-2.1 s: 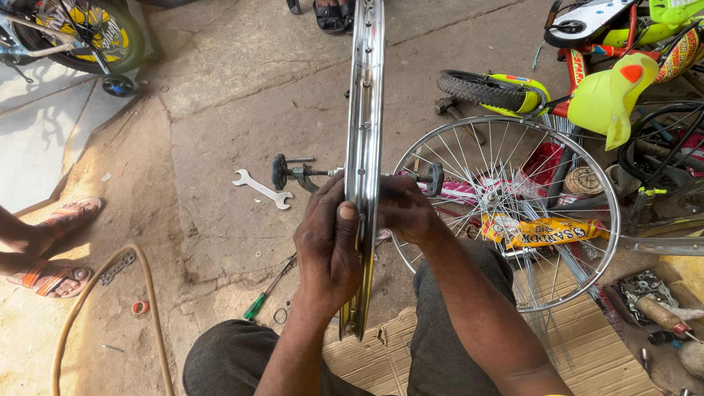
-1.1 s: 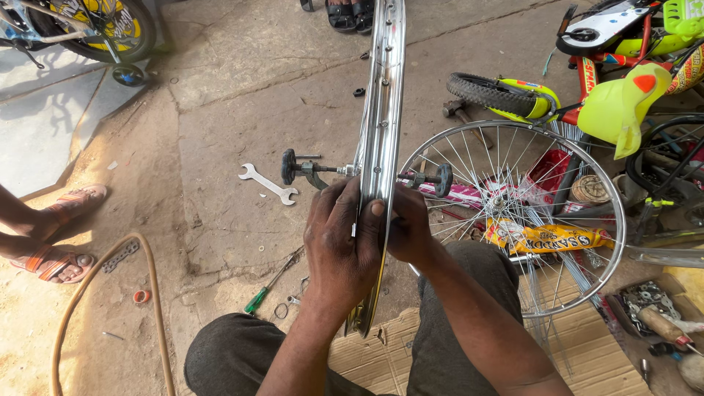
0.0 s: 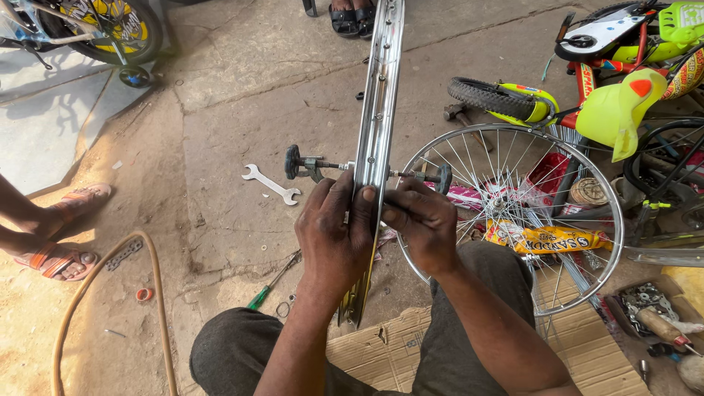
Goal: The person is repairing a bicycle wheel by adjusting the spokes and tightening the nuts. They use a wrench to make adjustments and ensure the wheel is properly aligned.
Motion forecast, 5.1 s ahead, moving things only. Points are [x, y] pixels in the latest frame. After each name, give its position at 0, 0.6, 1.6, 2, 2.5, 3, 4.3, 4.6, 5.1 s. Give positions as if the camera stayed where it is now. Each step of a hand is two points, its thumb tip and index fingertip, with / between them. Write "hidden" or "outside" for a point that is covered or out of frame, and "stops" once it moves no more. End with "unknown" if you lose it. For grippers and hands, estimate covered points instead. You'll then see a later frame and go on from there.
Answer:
chrome spoked bicycle wheel: [374, 165] [377, 158] [379, 156] [384, 171] [361, 184] hidden [334, 186] [326, 182] [324, 182]
small metal spoke key: hidden hidden hidden [409, 163] [402, 159] [405, 163] hidden hidden [366, 297]
left hand: [365, 191]/[356, 175] [368, 198]/[357, 180] [368, 200]/[359, 181] [395, 162]/[383, 116] [336, 268]/[341, 278] unknown
right hand: [382, 215]/[379, 198] [383, 159]/[382, 157] [385, 146]/[374, 155] [419, 159]/[414, 161] [408, 159]/[404, 162] [413, 161]/[407, 164] [376, 289]/[369, 283] [376, 308]/[365, 303] [367, 318]/[366, 301]

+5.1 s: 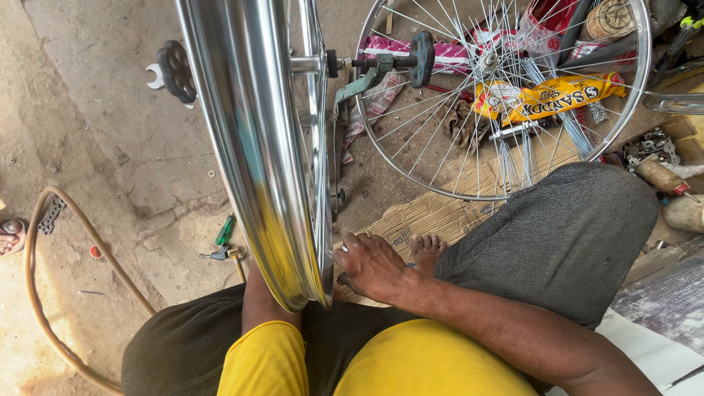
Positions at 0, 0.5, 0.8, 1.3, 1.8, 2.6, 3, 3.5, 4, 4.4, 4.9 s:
small metal spoke key: [343, 249] [344, 246] [344, 247] [340, 248] [341, 249] [342, 248] [341, 248] [335, 255] [336, 255] [333, 257] [332, 261]
right hand: [349, 273]/[344, 255] [350, 274]/[349, 254] [345, 279]/[344, 254] [334, 284]/[339, 255] [332, 287]/[341, 257] [336, 286]/[340, 254] [331, 294]/[342, 257] [322, 298]/[344, 266] [323, 298]/[341, 266] stops

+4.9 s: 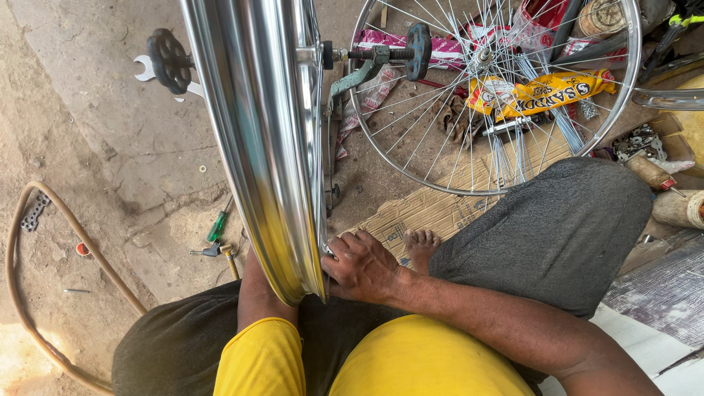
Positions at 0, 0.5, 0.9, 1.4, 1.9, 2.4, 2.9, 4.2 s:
chrome spoked bicycle wheel: [264, 82] [269, 83] [257, 80] [277, 60] [287, 42] [88, 131] [121, 175] [160, 151]
small metal spoke key: [328, 251] [328, 251] [328, 251] [333, 131] [352, 66] [198, 243] hidden hidden
left hand: [292, 156]/[287, 155] [293, 156]/[289, 154] [290, 156]/[285, 154] [298, 208]/[307, 202] [244, 238]/[287, 193] [94, 336]/[36, 240] [85, 353]/[42, 247] [124, 295]/[33, 191]
right hand: [316, 288]/[334, 260] [321, 267]/[337, 254] [323, 277]/[333, 264] [340, 138]/[332, 119] [356, 97]/[358, 72] [207, 261]/[196, 236] [189, 314]/[149, 227] [196, 239]/[213, 228]

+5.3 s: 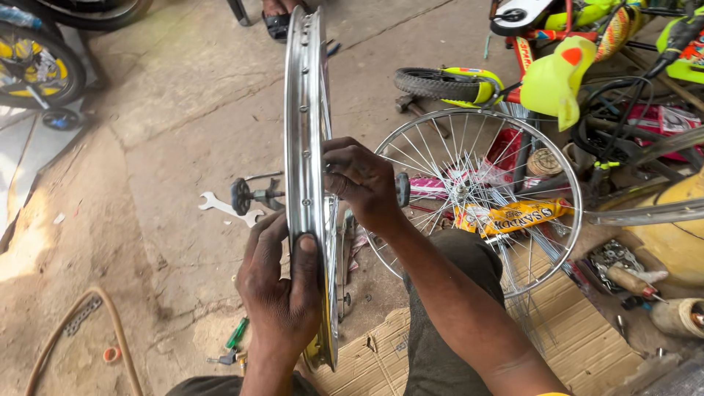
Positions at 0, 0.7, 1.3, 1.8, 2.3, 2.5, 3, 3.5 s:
chrome spoked bicycle wheel: [309, 189] [312, 185] [306, 187] [308, 191] [309, 188] [311, 190] [319, 188] [321, 199]
small metal spoke key: hidden hidden hidden hidden hidden hidden [347, 165] [360, 172]
left hand: [303, 236]/[296, 215] [308, 230]/[298, 203] [305, 227]/[290, 200] [304, 230]/[292, 205] [305, 232]/[298, 208] [299, 234]/[301, 207] [308, 88]/[312, 75] [295, 285]/[300, 296]
right hand: [325, 179]/[325, 169] [336, 223]/[317, 215] [300, 232]/[323, 231] [325, 230]/[313, 217] [302, 230]/[318, 226] [311, 237]/[312, 221] [349, 176]/[352, 173] [360, 176]/[364, 173]

